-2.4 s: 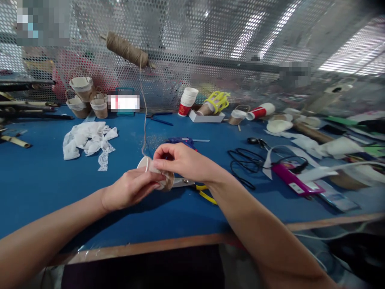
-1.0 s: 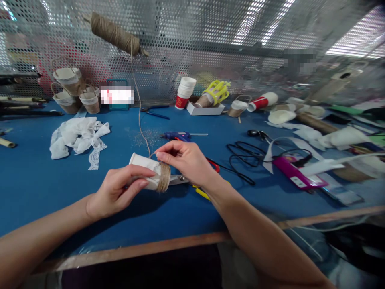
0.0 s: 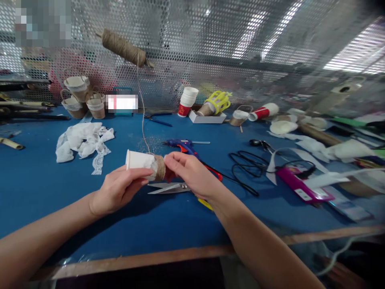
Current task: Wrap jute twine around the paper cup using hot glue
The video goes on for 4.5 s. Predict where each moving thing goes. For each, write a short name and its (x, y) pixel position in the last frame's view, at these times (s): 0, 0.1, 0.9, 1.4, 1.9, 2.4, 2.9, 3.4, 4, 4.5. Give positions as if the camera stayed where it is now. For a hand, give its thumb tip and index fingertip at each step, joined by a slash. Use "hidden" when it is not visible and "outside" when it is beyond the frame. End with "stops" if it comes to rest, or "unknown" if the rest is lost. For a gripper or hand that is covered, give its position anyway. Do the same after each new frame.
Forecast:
white paper cup partly wrapped in twine: (146, 165) (147, 165) (147, 167) (146, 167) (143, 168) (147, 172) (147, 173) (145, 168) (142, 161) (143, 163)
blue hot glue gun: (183, 145) (183, 145) (183, 145) (183, 145) (183, 145) (183, 145) (183, 145) (185, 136) (195, 158) (192, 161)
left hand: (144, 178)/(151, 174) (145, 179)/(151, 168) (145, 169)/(151, 160) (147, 170)/(151, 152) (142, 164)/(147, 158) (142, 173)/(152, 164) (143, 175)/(152, 167) (141, 171)/(150, 163) stops
right hand: (163, 156)/(165, 168) (161, 160)/(166, 167) (156, 169)/(165, 165) (166, 159)/(163, 161) (163, 162)/(157, 161) (164, 147)/(152, 157) (184, 136)/(181, 143) (190, 147)/(191, 140) (183, 171)/(195, 181) (182, 174)/(198, 189)

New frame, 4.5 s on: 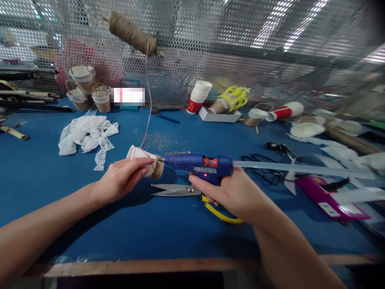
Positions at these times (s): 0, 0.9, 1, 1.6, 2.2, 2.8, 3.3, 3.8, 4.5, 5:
blue hot glue gun: (203, 165) (205, 169) (204, 170) (205, 171) (204, 167) (205, 167) (205, 171) (203, 173) (205, 165) (208, 148)
left hand: (145, 169)/(153, 162) (145, 167)/(152, 161) (144, 166)/(152, 160) (144, 167)/(152, 161) (147, 173)/(155, 167) (147, 174)/(155, 168) (145, 168)/(153, 163) (145, 167)/(151, 161) (149, 177)/(157, 172) (147, 176)/(154, 169)
right hand: (189, 177)/(207, 195) (192, 183)/(200, 196) (193, 182)/(198, 196) (206, 183)/(191, 186) (193, 179)/(207, 191) (193, 179)/(207, 190) (199, 185)/(194, 190) (209, 184)/(189, 190) (192, 178)/(210, 194) (194, 162)/(200, 166)

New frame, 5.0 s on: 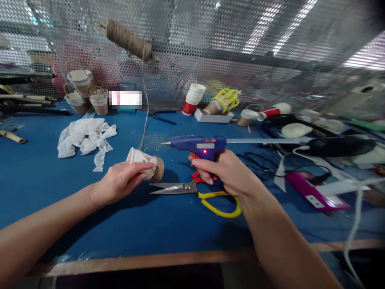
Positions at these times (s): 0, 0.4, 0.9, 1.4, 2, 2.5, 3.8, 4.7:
white paper cup partly wrapped in twine: (146, 165) (145, 167) (153, 183) (152, 176) (154, 178) (153, 178) (150, 178) (141, 158)
blue hot glue gun: (202, 146) (191, 142) (188, 145) stops
strand of jute twine: (147, 110) (143, 108) (144, 116) (144, 119) (148, 122) (154, 122) (150, 116) (142, 106)
left hand: (146, 174)/(152, 168) (146, 177)/(154, 169) (153, 201)/(166, 192) (146, 180)/(157, 167) (150, 181)/(157, 167) (148, 184)/(158, 171) (145, 185)/(154, 177) (140, 159)/(144, 150)
right hand: (190, 160)/(196, 164) (188, 144)/(187, 148) (156, 147)/(152, 174) (170, 137)/(163, 148) (168, 153)/(168, 149) (166, 154)/(166, 150) (155, 163)/(155, 159) (151, 163)/(158, 161)

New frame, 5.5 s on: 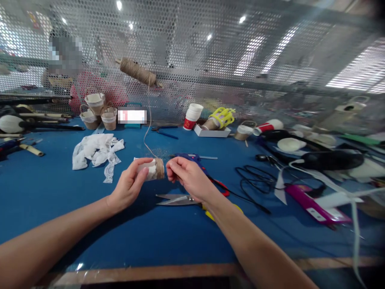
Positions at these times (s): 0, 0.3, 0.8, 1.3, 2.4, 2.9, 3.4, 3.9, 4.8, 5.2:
white paper cup partly wrapped in twine: (150, 169) (149, 169) (150, 169) (147, 170) (153, 174) (159, 184) (157, 187) (156, 185) (153, 176) (154, 176)
blue hot glue gun: (192, 159) (192, 159) (192, 159) (192, 159) (192, 159) (192, 159) (192, 159) (192, 153) (193, 145) (195, 161)
left hand: (146, 169)/(151, 162) (146, 169)/(151, 161) (149, 170)/(151, 159) (146, 161)/(147, 152) (152, 171)/(156, 163) (157, 182)/(165, 177) (157, 181)/(164, 179) (157, 179)/(164, 179) (153, 178)/(161, 172) (151, 176)/(157, 172)
right hand: (169, 161)/(168, 168) (162, 167)/(166, 170) (159, 176)/(166, 173) (160, 180)/(165, 178) (167, 163)/(166, 159) (164, 164)/(155, 171) (162, 164)/(152, 175) (177, 154)/(171, 158) (197, 157)/(196, 153) (189, 175)/(189, 178)

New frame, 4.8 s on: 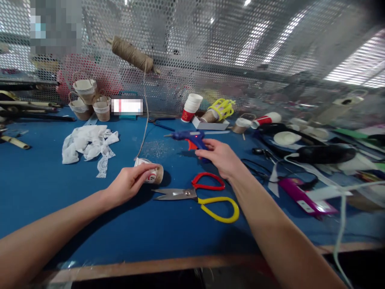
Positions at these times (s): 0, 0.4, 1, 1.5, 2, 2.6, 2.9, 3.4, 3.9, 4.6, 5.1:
blue hot glue gun: (191, 138) (193, 156) (191, 168) (192, 170) (192, 171) (193, 173) (192, 175) (193, 175) (192, 176) (191, 171) (190, 169)
right hand: (195, 151)/(194, 146) (186, 170)/(186, 173) (183, 177)/(194, 186) (185, 181)/(200, 190) (185, 180)/(196, 191) (187, 181)/(188, 186) (189, 181)/(187, 185) (191, 181)/(189, 186) (189, 183)/(187, 187) (186, 178)/(194, 188) (185, 177)/(191, 185)

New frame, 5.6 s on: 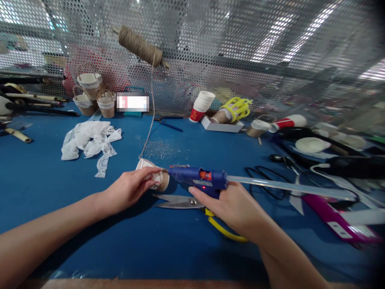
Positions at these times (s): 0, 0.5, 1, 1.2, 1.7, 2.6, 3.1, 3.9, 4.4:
white paper cup partly wrapped in twine: (153, 175) (153, 174) (153, 174) (153, 174) (153, 173) (153, 175) (152, 174) (165, 201) (164, 195)
blue hot glue gun: (200, 179) (202, 181) (203, 184) (204, 184) (203, 183) (196, 173) (202, 154) (203, 160) (203, 160)
strand of jute twine: (154, 115) (154, 115) (154, 114) (154, 114) (154, 114) (154, 114) (153, 114) (158, 125) (168, 129)
left hand: (152, 181)/(160, 171) (151, 180)/(160, 170) (151, 180)/(160, 171) (151, 180)/(160, 171) (151, 178)/(160, 169) (152, 181)/(160, 172) (152, 181)/(159, 172) (163, 221)/(180, 219) (159, 193)/(167, 180)
right hand: (193, 185)/(199, 196) (193, 188)/(197, 195) (196, 190)/(196, 193) (198, 190)/(196, 194) (196, 190)/(196, 196) (188, 181)/(201, 194) (195, 157)/(199, 163) (164, 180)/(152, 181) (181, 177)/(182, 178)

